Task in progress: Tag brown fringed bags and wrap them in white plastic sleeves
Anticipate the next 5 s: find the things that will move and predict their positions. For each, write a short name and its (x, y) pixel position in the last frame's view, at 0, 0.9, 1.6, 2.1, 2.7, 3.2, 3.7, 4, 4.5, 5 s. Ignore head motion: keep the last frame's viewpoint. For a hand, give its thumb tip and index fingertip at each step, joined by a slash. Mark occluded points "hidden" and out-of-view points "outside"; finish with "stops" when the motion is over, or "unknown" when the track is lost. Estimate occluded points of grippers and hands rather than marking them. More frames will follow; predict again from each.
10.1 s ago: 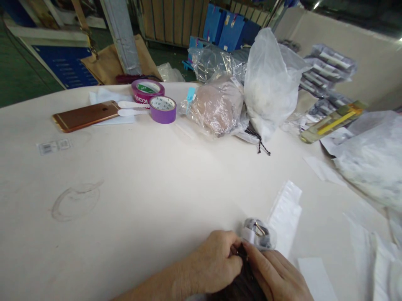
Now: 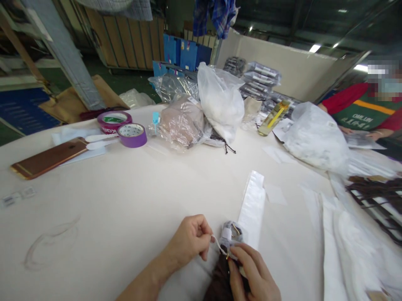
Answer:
brown hang tag with string: hidden hidden (244, 266) (250, 269) (256, 273) (254, 275) (261, 273) (227, 299) (200, 293) (189, 281)
left hand: (210, 239)/(208, 237) (214, 241)/(216, 242) (206, 234)/(202, 235) (209, 230)/(206, 233) (211, 236)/(211, 239) (210, 234)/(209, 235) (204, 246)/(209, 241) (207, 252)/(204, 256) (186, 289)/(183, 282) (184, 261)/(180, 260)
right hand: (230, 260)/(227, 251) (221, 239)/(219, 247) (255, 263)/(246, 253) (243, 271)/(238, 259) (253, 264)/(247, 257) (253, 266)/(257, 271) (279, 290)/(258, 278) outside (233, 296)/(225, 290) (212, 278)/(201, 282)

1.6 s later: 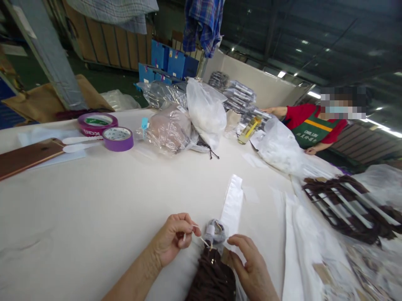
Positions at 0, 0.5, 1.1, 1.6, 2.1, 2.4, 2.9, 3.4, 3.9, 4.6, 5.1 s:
brown hang tag with string: (225, 256) (230, 258) (235, 260) (234, 262) (238, 259) (211, 285) (189, 280) (178, 273) (188, 262) (182, 259) (181, 258)
left hand: (194, 229)/(190, 231) (196, 226)/(194, 229) (199, 230)/(198, 234) (197, 229)/(196, 230) (192, 241)/(196, 237) (194, 245)/(192, 249) (177, 276)/(173, 273) (176, 252)/(171, 253) (181, 255)/(176, 255) outside/(208, 275) (189, 258)/(186, 268)
right hand: (234, 253)/(227, 245) (224, 262)/(221, 252) (233, 253)/(228, 249) (233, 255)/(236, 259) (252, 270)/(237, 264) (226, 297)/(211, 293) (216, 278)/(210, 275) (199, 267)/(188, 273) (203, 276)/(193, 266) (199, 270)/(194, 252) (209, 272)/(201, 263)

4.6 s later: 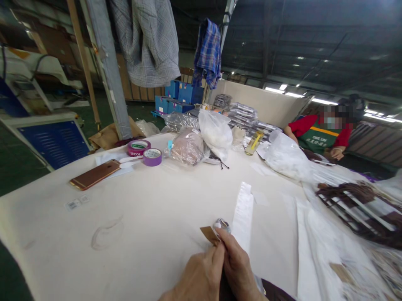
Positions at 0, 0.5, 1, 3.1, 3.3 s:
brown fringed bag: (229, 291) (229, 291) (225, 291) hidden outside
brown hang tag with string: (209, 235) (209, 233) (174, 219) (204, 235) (204, 235)
coiled strap in plastic wrap: (221, 226) (221, 226) (221, 226) (239, 249) (239, 249)
left hand: (221, 272)/(228, 246) (213, 235)/(212, 241) (173, 218)/(172, 225) (238, 255)/(229, 250) (238, 252)/(230, 248)
right hand: (221, 245)/(217, 231) (229, 243)/(222, 239) (230, 247)/(222, 241) unknown

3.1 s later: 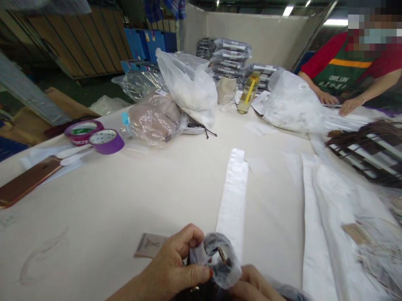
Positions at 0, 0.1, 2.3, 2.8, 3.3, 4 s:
brown fringed bag: hidden (213, 295) hidden outside outside outside
coiled strap in plastic wrap: (217, 259) (219, 258) hidden hidden hidden outside

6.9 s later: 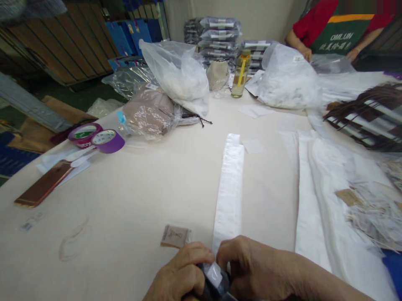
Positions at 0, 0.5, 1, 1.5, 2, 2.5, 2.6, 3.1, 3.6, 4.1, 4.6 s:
brown fringed bag: (236, 293) (240, 293) (245, 293) (250, 293) (259, 297) (257, 298) (256, 298) (260, 300) outside outside outside
right hand: (238, 298)/(224, 287) outside/(222, 298) (220, 280)/(222, 288) (223, 266)/(223, 274) (226, 264)/(228, 270) (236, 259)/(228, 270) (236, 259)/(229, 269) (236, 262)/(228, 272) (246, 238)/(240, 246) (243, 297)/(239, 258) (243, 291)/(239, 252)

